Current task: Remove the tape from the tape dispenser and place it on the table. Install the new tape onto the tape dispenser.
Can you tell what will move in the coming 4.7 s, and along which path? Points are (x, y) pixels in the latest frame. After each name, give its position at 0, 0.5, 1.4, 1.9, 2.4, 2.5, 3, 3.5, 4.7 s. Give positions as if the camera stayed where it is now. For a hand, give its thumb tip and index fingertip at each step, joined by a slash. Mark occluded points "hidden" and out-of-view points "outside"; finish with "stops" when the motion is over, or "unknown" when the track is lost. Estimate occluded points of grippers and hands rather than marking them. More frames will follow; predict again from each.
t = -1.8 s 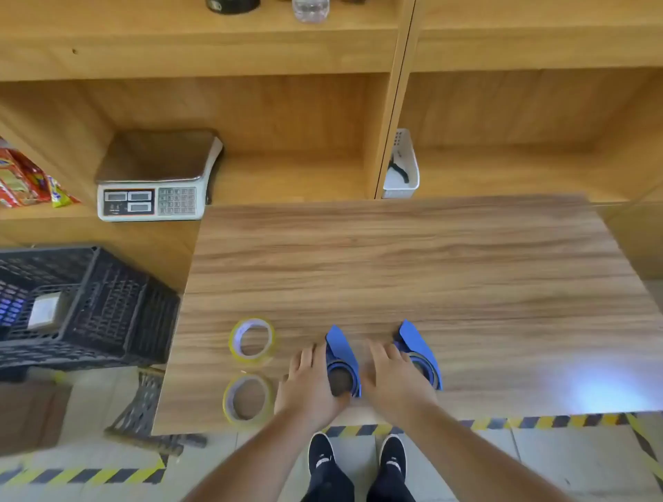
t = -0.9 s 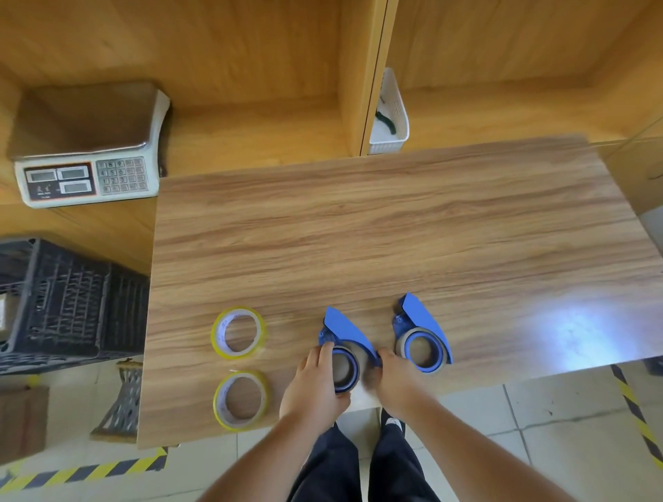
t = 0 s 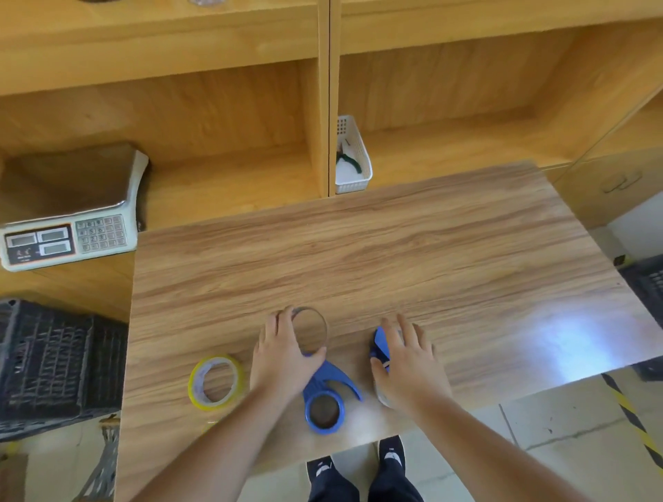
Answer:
blue tape dispenser: (381, 352) (381, 352) (381, 352) (399, 362) (408, 370) stops
used tape roll with red-printed core: (308, 330) (311, 302) (307, 294) stops
thin clear tape roll with white core: (385, 389) (385, 389) (385, 389) (401, 383) (407, 392) (409, 392) (411, 357) (389, 285) (381, 283)
left hand: (325, 347)/(295, 307) (328, 312)/(302, 283) (421, 403)/(378, 353) (421, 393)/(381, 353) (425, 407)/(391, 359) (427, 406)/(395, 358) (431, 377)/(392, 324) (404, 296)/(373, 257) (309, 349)/(280, 308)
right hand: (374, 357)/(386, 318) (401, 343)/(420, 310) (418, 377)/(419, 359) (425, 382)/(418, 371) (444, 377)/(434, 368) (444, 378)/(435, 366) (443, 348)/(450, 316) (438, 309)/(449, 281) (356, 344)/(365, 305)

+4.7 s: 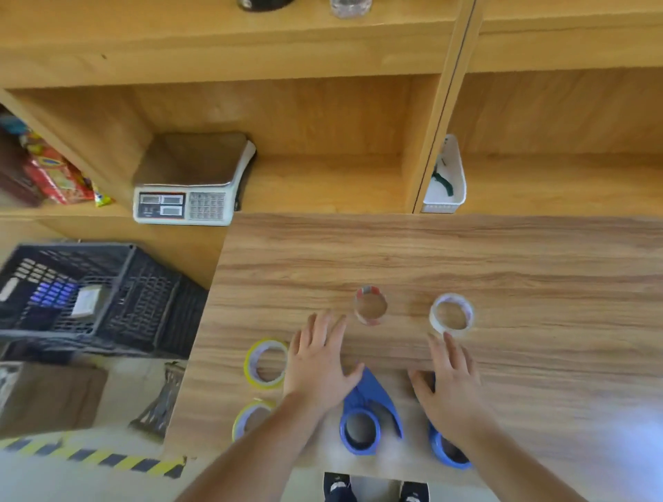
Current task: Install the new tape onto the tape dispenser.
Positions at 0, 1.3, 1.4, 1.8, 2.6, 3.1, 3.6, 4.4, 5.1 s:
yellow tape roll: (269, 363) (311, 387) (320, 398) (345, 441) (364, 431) stops
yellow tape roll: (253, 420) (253, 420) (253, 420) (253, 420) (253, 420) (253, 420) (262, 431) (351, 406) (455, 441)
left hand: (363, 362)/(344, 313) (319, 421)/(288, 351) (332, 437)/(299, 364) (362, 484)/(327, 409) (383, 456)/(339, 394) (347, 445)/(301, 391) (276, 455)/(223, 409) (369, 442)/(322, 382) (483, 476)/(430, 409)
right hand: (412, 372)/(431, 334) (369, 402)/(383, 362) (373, 403)/(387, 363) (388, 416)/(398, 379) (395, 423)/(400, 389) (369, 411)/(379, 375) (306, 423)/(318, 384) (423, 401)/(434, 370) (513, 422)/(518, 395)

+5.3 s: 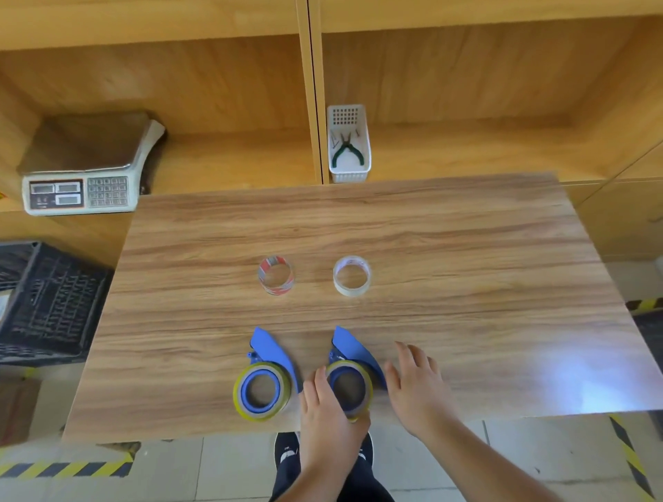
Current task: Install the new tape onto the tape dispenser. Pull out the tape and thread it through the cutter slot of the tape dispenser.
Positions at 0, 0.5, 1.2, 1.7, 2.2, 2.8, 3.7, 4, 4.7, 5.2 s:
blue tape dispenser: (266, 367) (266, 367) (266, 367) (263, 365) (257, 364) (271, 313) (305, 320) (301, 344) (303, 362) (307, 361)
yellow tape roll: (261, 391) (261, 391) (261, 391) (261, 390) (255, 387) (263, 343) (298, 365) (304, 390) (310, 405) (318, 402)
left hand: (367, 414)/(323, 366) (368, 406)/(326, 371) (256, 405)/(220, 378) (252, 386)/(245, 376) (239, 385)/(238, 371) (237, 333)/(233, 316) (235, 367)/(254, 343) (238, 394)/(246, 389) (231, 420)/(241, 418) (249, 434)/(251, 418)
right hand: (389, 362)/(398, 340) (383, 370)/(390, 347) (279, 370)/(297, 338) (261, 380)/(288, 345) (259, 379)/(280, 355) (286, 337)/(280, 310) (292, 370)/(299, 337) (291, 397)/(285, 371) (299, 409)/(286, 391) (305, 415)/(289, 378)

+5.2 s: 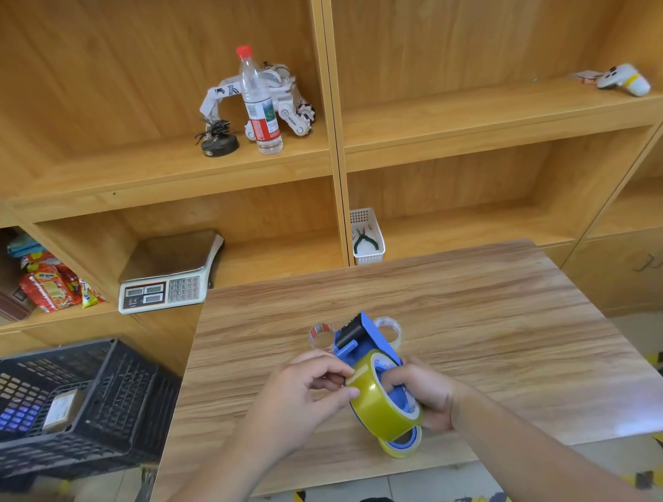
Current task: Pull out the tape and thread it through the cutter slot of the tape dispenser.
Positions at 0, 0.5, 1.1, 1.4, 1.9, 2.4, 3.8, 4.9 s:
blue tape dispenser: (373, 365) (368, 376) (367, 375) (365, 373) (366, 381) (368, 399) (359, 397) (304, 420)
yellow tape roll: (384, 395) (381, 409) (379, 408) (375, 406) (375, 417) (383, 430) (377, 436) (313, 461)
left hand: (353, 390)/(354, 378) (339, 390)/(337, 390) (337, 392)/(356, 370) (324, 385)/(342, 389) (340, 381)/(347, 382) (354, 352)/(358, 356) (314, 332)/(312, 333) (292, 364)/(298, 362)
right hand: (379, 398)/(360, 385) (376, 411)/(357, 403) (373, 409)/(359, 400) (372, 409)/(359, 401) (372, 415)/(359, 409) (377, 430)/(356, 422) (377, 426)/(364, 423) (313, 448)/(303, 442)

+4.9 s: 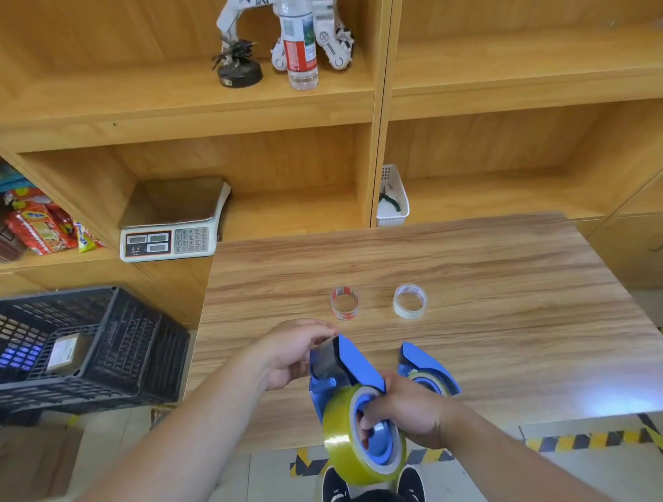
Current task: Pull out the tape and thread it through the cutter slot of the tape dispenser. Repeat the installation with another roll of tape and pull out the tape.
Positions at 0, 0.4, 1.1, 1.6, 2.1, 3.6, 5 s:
blue tape dispenser: (354, 395) (343, 376) (336, 382) stops
blue tape dispenser: (426, 373) (426, 373) (426, 373) (426, 373) (426, 373) (433, 339) (473, 394)
yellow tape roll: (363, 435) (344, 404) (337, 408) (333, 408) (326, 405) stops
yellow tape roll: (428, 388) (428, 388) (428, 388) (428, 388) hidden (430, 364) (482, 418)
left hand: (336, 334)/(342, 333) (304, 370)/(310, 379) (320, 398)/(319, 393) (318, 391)/(320, 389) (355, 388)/(354, 377) (416, 341)/(411, 348) (471, 357)/(466, 363)
right hand: (367, 425)/(358, 420) (349, 405)/(344, 390) (335, 387)/(343, 371) (338, 391)/(343, 372) (398, 371)/(403, 344) (443, 363)/(432, 346) (485, 412)/(468, 414)

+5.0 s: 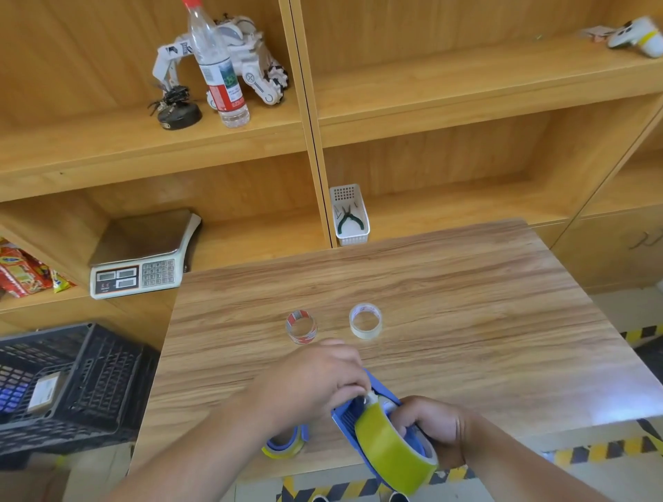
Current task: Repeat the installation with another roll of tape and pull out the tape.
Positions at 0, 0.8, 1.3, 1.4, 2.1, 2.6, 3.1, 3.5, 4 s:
blue tape dispenser: (378, 421) (375, 410) (372, 414) (368, 421) (355, 451) (365, 414) (368, 415) (357, 412) (358, 408)
yellow tape roll: (396, 445) (397, 446) (394, 451) (392, 456) (385, 478) (370, 442) (369, 438) (356, 433) (357, 428)
left hand: (366, 384)/(368, 390) (339, 361)/(339, 365) (318, 352)/(312, 358) (323, 357)/(316, 363) (324, 410)/(343, 410) (319, 382)/(325, 386) (358, 431)/(335, 424) (344, 432)/(339, 423) (343, 424)/(341, 416)
right hand: (391, 439)/(371, 443) (398, 442)/(365, 434) (399, 445)/(382, 439) (394, 450)/(374, 442) (389, 475)/(357, 464) (381, 443)/(365, 431) (377, 440)/(370, 424) (360, 420)/(363, 403) (364, 414)/(369, 399)

